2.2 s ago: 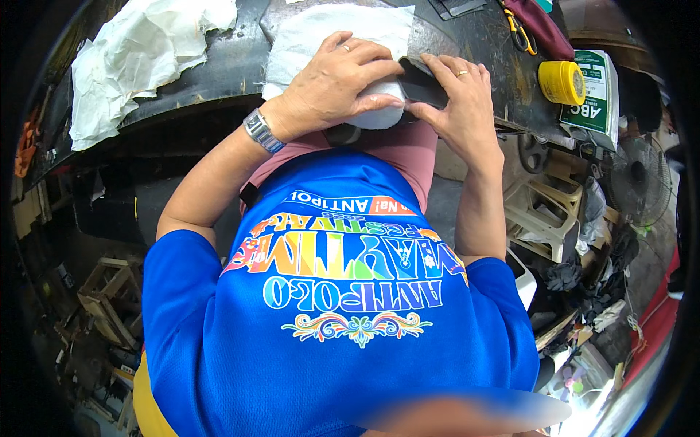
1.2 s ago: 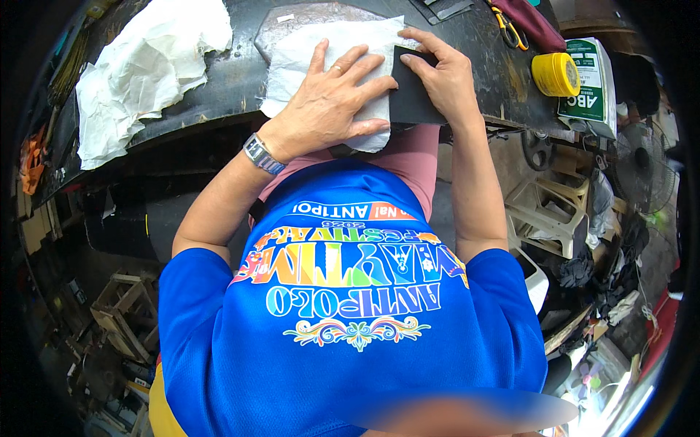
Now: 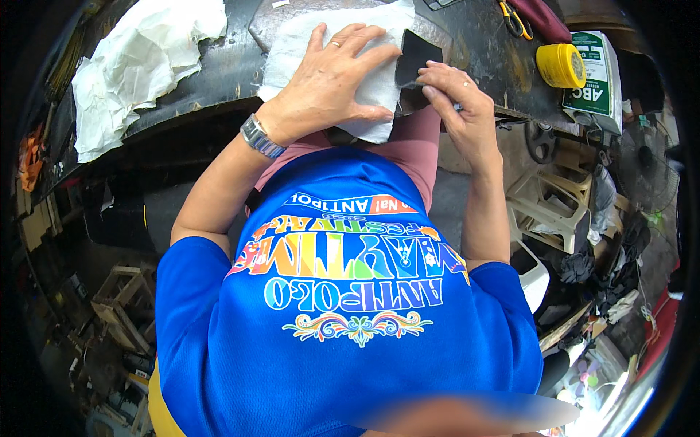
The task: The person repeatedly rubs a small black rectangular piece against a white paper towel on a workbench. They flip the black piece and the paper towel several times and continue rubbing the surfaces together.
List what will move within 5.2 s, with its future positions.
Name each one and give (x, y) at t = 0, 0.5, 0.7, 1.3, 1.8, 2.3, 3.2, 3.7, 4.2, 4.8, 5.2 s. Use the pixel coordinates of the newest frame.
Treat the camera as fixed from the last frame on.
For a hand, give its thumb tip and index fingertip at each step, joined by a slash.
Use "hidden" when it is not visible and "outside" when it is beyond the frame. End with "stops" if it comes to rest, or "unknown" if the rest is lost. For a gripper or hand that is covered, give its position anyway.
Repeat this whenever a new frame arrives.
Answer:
white cloth sheet: (334, 63) (333, 68) (330, 70) (329, 71) (330, 73) (344, 67) (326, 42) (307, 52) (314, 58) stops
black rectangular piece: (417, 68) (415, 70) (409, 73) (412, 80) (412, 80) (413, 84) (394, 72) stops
left hand: (381, 110)/(398, 50) (383, 117)/(404, 57) (383, 118)/(402, 58) (385, 121)/(407, 50) (384, 103)/(398, 38) (356, 90)/(361, 38) (373, 125)/(386, 69) (373, 169)/(391, 101) (352, 77)/(364, 29) (336, 43)/(340, 8) (362, 43)/outside
right hand: (428, 90)/(421, 77) (431, 70)/(431, 59) (419, 96)/(418, 84) (405, 122)/(406, 104) (396, 103)/(396, 71) (395, 106)/(417, 44) (465, 32)/outside (308, 36)/outside outside outside outside

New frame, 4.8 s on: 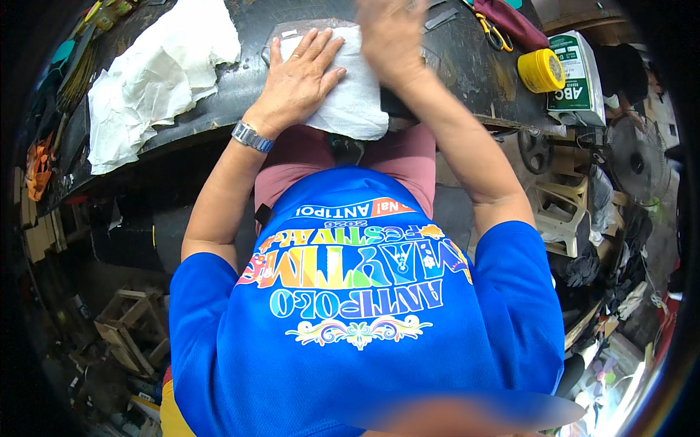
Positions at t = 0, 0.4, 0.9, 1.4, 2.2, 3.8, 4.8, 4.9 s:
white cloth sheet: hidden hidden (170, 61) (149, 76) (363, 47) (379, 116) (317, 87) (317, 86)
left hand: (336, 70)/(339, 38) (360, 69)/(336, 18) (149, 53)/(145, 42) (125, 114)/(122, 98) (297, 28)/(278, 5) (332, 39)/(353, 30) (314, 19)/(307, 18) (314, 19)/(307, 18)
right hand: (357, 16)/outside outside (216, 66)/(220, 2) (165, 50)/outside (415, 42)/(432, 9) (429, 78)/(431, 3) (371, 106)/(380, 63) (371, 105)/(381, 64)

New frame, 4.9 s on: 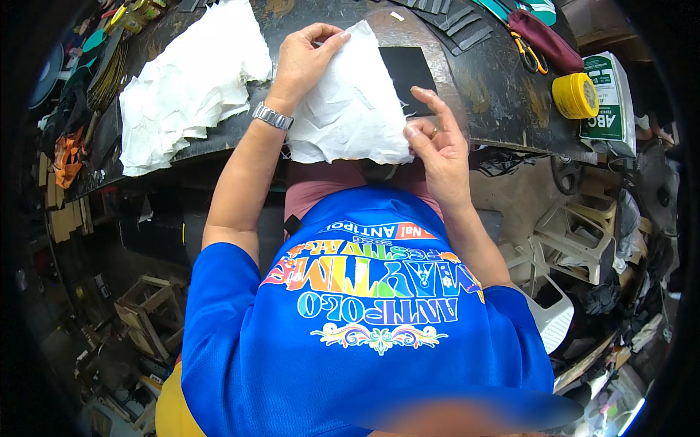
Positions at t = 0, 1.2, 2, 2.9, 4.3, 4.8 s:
black rectangular piece: hidden hidden hidden (479, 52) (445, 100) (423, 77)
left hand: (347, 37)/(340, 34) (369, 91)/(352, 30) (375, 88)/(358, 32) (399, 57)/(393, 32) (415, 92)/(421, 61) (371, 87)/(374, 58)
right hand: (402, 133)/(413, 89) (403, 120)/(407, 91) (467, 86)/(486, 48) (500, 75)/(500, 43) (462, 92)/(477, 28) (426, 65)/(434, 31)

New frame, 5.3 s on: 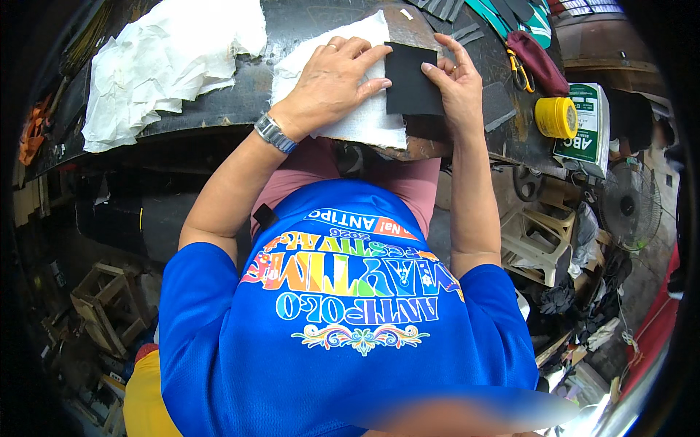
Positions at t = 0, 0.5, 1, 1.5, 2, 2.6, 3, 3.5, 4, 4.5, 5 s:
black rectangular piece: (413, 80) (411, 76) (411, 78) (471, 59) (420, 73) (416, 77) (416, 76) (414, 77) (412, 77) (426, 122) (413, 109)
left hand: (383, 83)/(385, 50) (380, 78)/(388, 51) (378, 82)/(386, 42) (380, 83)/(384, 36) (370, 66)/(381, 37) (378, 75)/(389, 46) (383, 80)/(389, 48) (384, 84)/(387, 47) (396, 102)/(392, 43) (398, 136)/(398, 100) (394, 128)/(388, 61)
right hand: (422, 67)/(433, 37) (419, 89)/(446, 48) (421, 84)/(444, 46) (480, 33)/(493, 10) (432, 78)/(450, 47) (427, 80)/(441, 50) (424, 80)/(440, 47) (420, 85)/(438, 48) (419, 89)/(437, 47) (403, 82)/(446, 29) (427, 104)/(453, 66)

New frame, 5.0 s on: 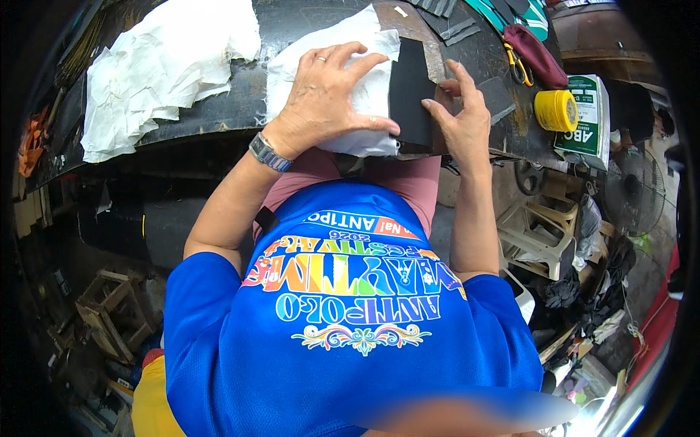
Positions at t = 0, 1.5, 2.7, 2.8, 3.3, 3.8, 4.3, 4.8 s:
white cloth sheet: (334, 96) (337, 80) (316, 80) (316, 79) (331, 81) (316, 83) (311, 97) (311, 97)
black rectangular piece: (411, 107) (403, 75) (393, 86) (390, 82) (403, 86) (406, 77) (408, 67) (408, 67)
white cloth sheet: hidden hidden hidden hidden hidden hidden (204, 28) (188, 31)
left hand: (392, 127)/(384, 60) (340, 38)/(338, 11) (383, 152)/(389, 103) (383, 153)/(390, 103) (397, 163)/(405, 105) (370, 126)/(374, 96) (177, 14)/(173, 0) (167, 1)/outside
right hand: (426, 102)/(450, 62) (428, 59)/(435, 27) (367, 14)/outside (368, 0)/outside outside (354, 41)/(363, 1) (296, 24)/outside (245, 37)/outside

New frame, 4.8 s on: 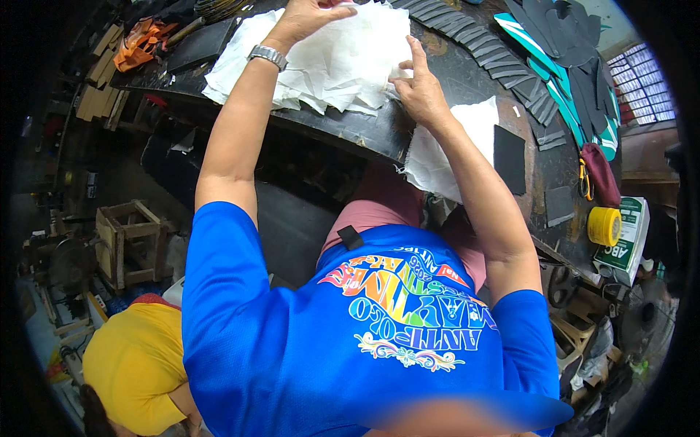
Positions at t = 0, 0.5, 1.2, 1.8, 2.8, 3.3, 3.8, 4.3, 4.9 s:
white cloth sheet: (355, 46) (353, 43) (456, 165) (448, 165) (448, 151) (453, 155) (454, 163) (453, 158) (456, 158)
left hand: (347, 9)/(343, 1) outside (503, 120)/(507, 118) (475, 109)/(467, 103) (476, 97)/(468, 92) (488, 110)/(491, 103) (487, 172)/(498, 105) (483, 184)/(497, 110) (476, 183)/(497, 108)
right hand: (396, 78)/(413, 34) (396, 77)/(439, 25) (494, 211)/(535, 156) (486, 201)/(512, 161) (490, 194)/(505, 166) (490, 195)/(508, 166) (486, 202)/(509, 171) (489, 200)/(514, 172) (549, 212)/(578, 196)

